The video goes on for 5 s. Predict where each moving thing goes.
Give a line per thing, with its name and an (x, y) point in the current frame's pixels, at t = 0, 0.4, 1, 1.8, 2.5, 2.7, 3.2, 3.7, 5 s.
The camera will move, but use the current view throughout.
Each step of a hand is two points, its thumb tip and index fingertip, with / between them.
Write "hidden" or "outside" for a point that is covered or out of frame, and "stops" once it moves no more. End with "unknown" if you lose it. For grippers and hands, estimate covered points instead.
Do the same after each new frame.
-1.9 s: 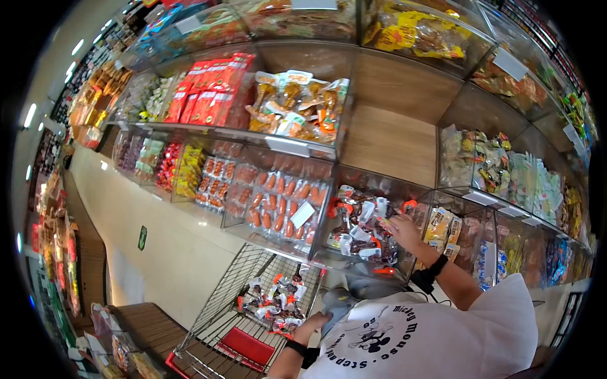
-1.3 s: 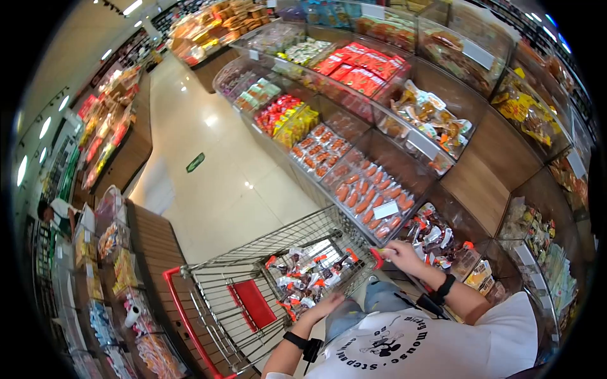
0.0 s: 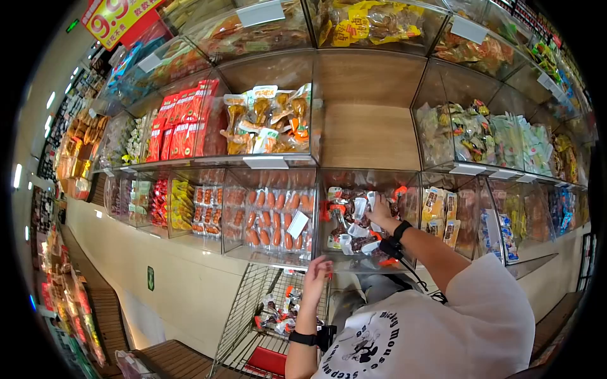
vacuum-packed drumstick with white and orange ends: hidden (374, 203) (285, 292) hidden hidden hidden hidden hidden hidden
vacuum-packed drumstick with white and orange ends: hidden hidden hidden hidden (322, 229) (285, 299) hidden hidden hidden
left hand: (323, 266)/(324, 257) (326, 259)/(327, 251) (273, 323)/(272, 320) (318, 281)/(315, 271) (315, 290)/(310, 280) (305, 303)/(298, 292) (361, 253)/(356, 242) (405, 226)/(401, 217) (400, 267)/(397, 259)
right hand: (368, 212)/(378, 192) (381, 208)/(378, 193) (292, 294)/(285, 285) (361, 201)/(360, 188) (344, 250)/(344, 252) (307, 302)/(308, 301) (309, 288)/(306, 277) (377, 241)/(377, 236) (399, 278)/(398, 270)

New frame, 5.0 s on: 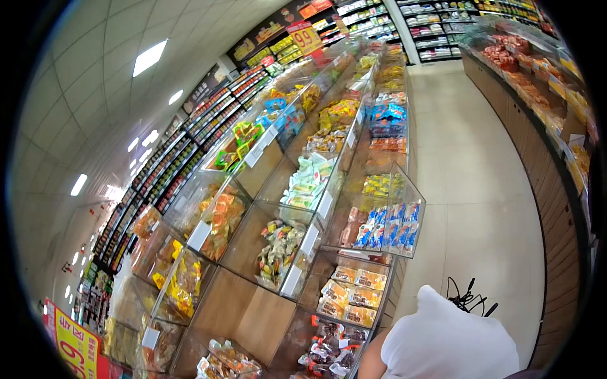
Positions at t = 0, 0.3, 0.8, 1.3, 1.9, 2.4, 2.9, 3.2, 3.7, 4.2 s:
vacuum-packed drumstick with white and orange ends: hidden hidden hidden hidden (342, 360) outside outside hidden hidden hidden
vacuum-packed drumstick with white and orange ends: hidden hidden hidden hidden hidden hidden hidden (322, 362) (325, 358) outside
left hand: (337, 355)/(335, 353) (340, 367)/(339, 365) outside outside outside outside outside outside outside outside
right hand: (356, 352)/(350, 351) (348, 373)/(342, 373) outside (354, 355)/(349, 350) (354, 359)/(351, 353) outside outside (324, 361)/(324, 360) (320, 356)/(323, 355) outside

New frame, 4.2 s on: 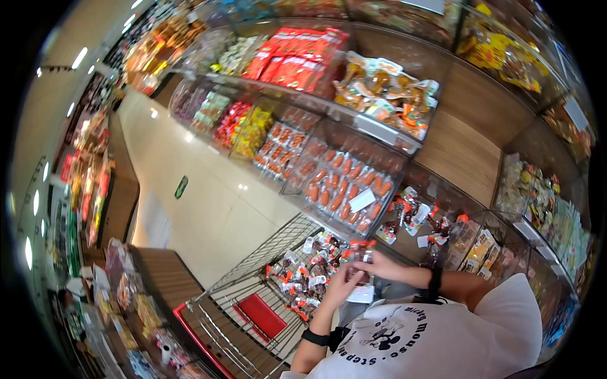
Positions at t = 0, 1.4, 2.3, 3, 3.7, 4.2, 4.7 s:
vacuum-packed drumstick with white and orange ends: hidden hidden hidden (407, 226) (309, 279) hidden hidden
left hand: (360, 273)/(358, 267) (394, 230)/(386, 219) (344, 262)/(344, 255) (400, 233)/(389, 230) (325, 281)/(322, 274) (381, 253)/(384, 244) (407, 251)/(409, 245)
right hand: (356, 266)/(354, 252) (406, 230)/(405, 232) (383, 238)/(378, 236) (411, 243)/(409, 230) (320, 297)/(313, 289) (425, 224)/(433, 214) (422, 252)/(422, 245)

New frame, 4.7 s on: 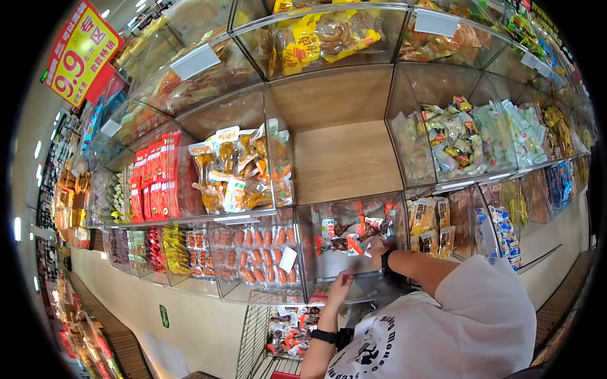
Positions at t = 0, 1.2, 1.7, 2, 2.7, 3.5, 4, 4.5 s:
vacuum-packed drumstick with white and orange ends: (365, 248) (332, 325) (298, 343) hidden hidden hidden hidden hidden
vacuum-packed drumstick with white and orange ends: hidden hidden hidden (358, 243) (309, 287) (291, 332) hidden hidden
vacuum-packed drumstick with white and orange ends: hidden hidden hidden hidden hidden (334, 230) (289, 320) (297, 350)
left hand: (350, 279)/(349, 271) (339, 341)/(335, 328) (301, 348)/(298, 342) (309, 331)/(310, 322) (319, 308)/(301, 290) (292, 330)/(285, 326) (298, 325)/(298, 320) (299, 352)/(299, 347)
right hand: (373, 259)/(369, 252) (343, 337)/(342, 319) (308, 343)/(294, 336) (361, 250)/(366, 234) (310, 303)/(306, 295) (344, 236)/(347, 233) (311, 317)/(309, 312) (349, 252)/(355, 251)

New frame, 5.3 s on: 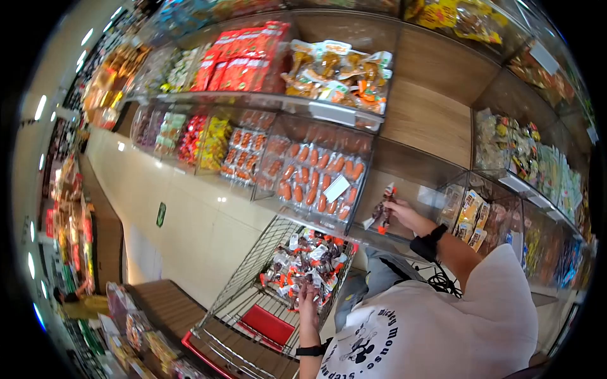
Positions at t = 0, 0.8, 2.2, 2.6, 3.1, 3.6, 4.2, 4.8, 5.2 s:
vacuum-packed drumstick with white and orange ends: (382, 209) (380, 199) outside outside outside outside outside outside outside
left hand: (312, 290)/(306, 285) (294, 334)/(293, 329) outside outside outside outside outside outside outside
right hand: (388, 203)/(384, 202) (381, 190)/(381, 189) outside outside outside outside outside outside outside

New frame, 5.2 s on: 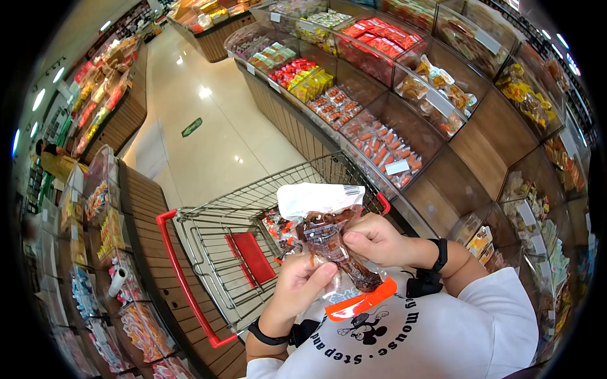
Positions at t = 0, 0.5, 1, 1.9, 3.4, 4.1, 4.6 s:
left hand: (329, 266)/(331, 280) (337, 275)/(340, 282) (346, 289)/(344, 282) (326, 266)/(326, 252) (313, 265)/(312, 272) (309, 263)/(319, 235) (312, 257)/(320, 225)
right hand: (344, 239)/(360, 253) (345, 241)/(361, 262) (345, 240)/(361, 261) (353, 248)/(361, 251) (353, 248)/(365, 268) (357, 258)/(363, 268) (356, 264)/(352, 263)

